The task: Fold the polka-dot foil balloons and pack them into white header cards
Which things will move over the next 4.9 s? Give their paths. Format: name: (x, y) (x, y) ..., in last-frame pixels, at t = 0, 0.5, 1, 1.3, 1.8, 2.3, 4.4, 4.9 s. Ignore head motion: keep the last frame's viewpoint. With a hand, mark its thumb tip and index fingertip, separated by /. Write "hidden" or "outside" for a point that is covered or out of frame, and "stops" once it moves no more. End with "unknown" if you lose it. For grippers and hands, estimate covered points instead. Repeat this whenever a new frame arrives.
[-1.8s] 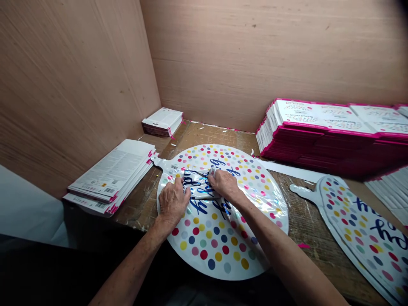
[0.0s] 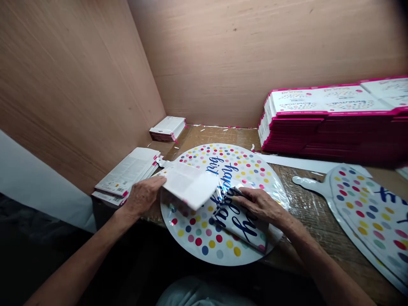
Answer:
polka-dot foil balloon: (241, 221) (227, 229) (213, 229) (217, 222) (225, 211) (237, 217) hidden hidden
white header card: (189, 184) (195, 190) (188, 180) (193, 170) (206, 164) (223, 166) (208, 182) (213, 185)
left hand: (157, 185)/(165, 184) (201, 210)/(205, 197) (196, 201)/(194, 205) (196, 192)/(198, 196) (206, 198)/(203, 183) (225, 198)/(218, 194) (193, 181)/(219, 181) (202, 185)/(218, 196)
right hand: (233, 198)/(241, 205) (222, 205)/(225, 210) (215, 206)/(216, 182) (215, 196)/(218, 192) (231, 184)/(234, 192) (243, 191)/(242, 193) unknown

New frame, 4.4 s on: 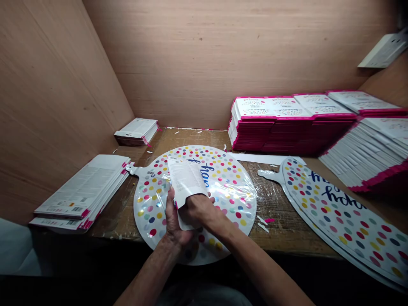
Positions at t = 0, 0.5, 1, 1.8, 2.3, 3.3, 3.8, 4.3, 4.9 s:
white header card: (187, 185) (190, 189) (219, 203) (220, 206) (221, 212) (220, 201) (230, 201) (193, 178) (147, 143)
left hand: (172, 186)/(199, 183) (182, 189)/(199, 197) (223, 206)/(227, 196) (225, 211)/(226, 198) (227, 215)/(227, 200) (219, 228)/(214, 232) (220, 220)/(207, 212) (181, 193)/(184, 201) (131, 147)/(134, 151)

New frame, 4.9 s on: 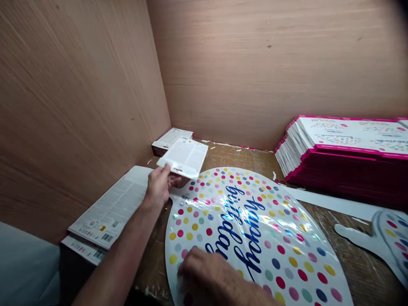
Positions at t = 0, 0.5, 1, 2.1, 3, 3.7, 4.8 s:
white header card: (184, 157) (174, 137) stops
polka-dot foil balloon: (249, 238) (247, 235) (257, 254) (240, 247) (290, 263) (270, 251) (264, 227)
left hand: (170, 164)/(173, 169) (174, 201)/(166, 212) (173, 235)/(170, 243) (232, 254)/(224, 240) outside outside (252, 254)/(243, 212)
right hand: (182, 281)/(182, 275) (181, 210)/(185, 216) (172, 213)/(171, 211) (272, 219)/(274, 229) outside (369, 301)/(367, 275) (303, 209)/(294, 211)

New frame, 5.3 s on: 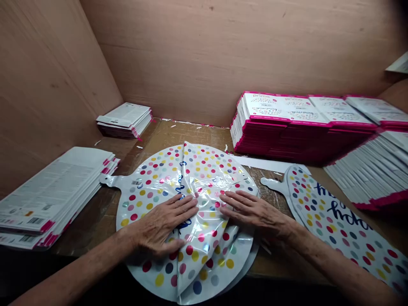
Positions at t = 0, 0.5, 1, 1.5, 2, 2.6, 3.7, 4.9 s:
polka-dot foil balloon: (207, 208) (204, 170) (209, 172) (202, 169) (250, 171) (203, 213) (197, 189) (193, 196)
left hand: (184, 247)/(203, 211) (186, 183)/(185, 187) (194, 175)/(190, 161) (195, 176)/(185, 163) (196, 170)/(186, 158) (196, 208)/(186, 208) (163, 189)/(162, 193) (181, 194)/(172, 185)
right hand: (239, 219)/(220, 214) (229, 169)/(232, 174) (239, 171)/(242, 178) (226, 178)/(219, 171) (291, 173)/(287, 172) (212, 259)/(202, 224) (181, 200)/(178, 195) (188, 188)/(193, 181)

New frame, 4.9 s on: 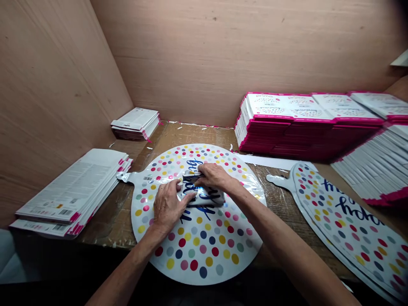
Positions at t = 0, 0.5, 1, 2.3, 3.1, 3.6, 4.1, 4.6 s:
polka-dot foil balloon: (201, 191) (204, 227) (212, 230) (200, 216) (205, 225) (200, 217) hidden hidden
white header card: (73, 183) (73, 183) (80, 179) (169, 175) (183, 173) (184, 171) (197, 183) (211, 201)
left hand: (190, 189)/(181, 181) (137, 189)/(134, 184) (89, 190)/(87, 202) (170, 201)/(172, 206) (179, 207)/(193, 190) (150, 185)/(186, 166) (184, 182)/(208, 181) (205, 200)/(205, 188)
right hand: (197, 184)/(201, 178) (194, 205)/(204, 211) (203, 208)/(209, 214) (195, 200)/(201, 186) (219, 235)/(205, 219) (205, 227)/(193, 209) (183, 200)/(182, 191) (226, 241)/(217, 239)

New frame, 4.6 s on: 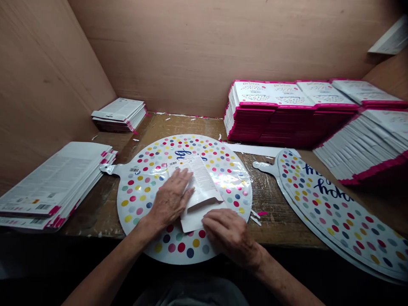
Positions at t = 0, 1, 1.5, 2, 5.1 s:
white header card: (196, 189) (211, 197) (216, 203) (218, 202) (105, 103)
polka-dot foil balloon: (172, 174) (172, 174) (172, 174) (172, 174) (185, 191)
left hand: (190, 187)/(191, 177) (205, 198)/(210, 185) (214, 255)/(212, 232) (204, 214)/(197, 209) (125, 173)/(132, 171)
right hand: (209, 224)/(201, 222) (233, 253)/(246, 251) (231, 248)/(225, 236) (226, 244)/(227, 219) (127, 174)/(134, 175)

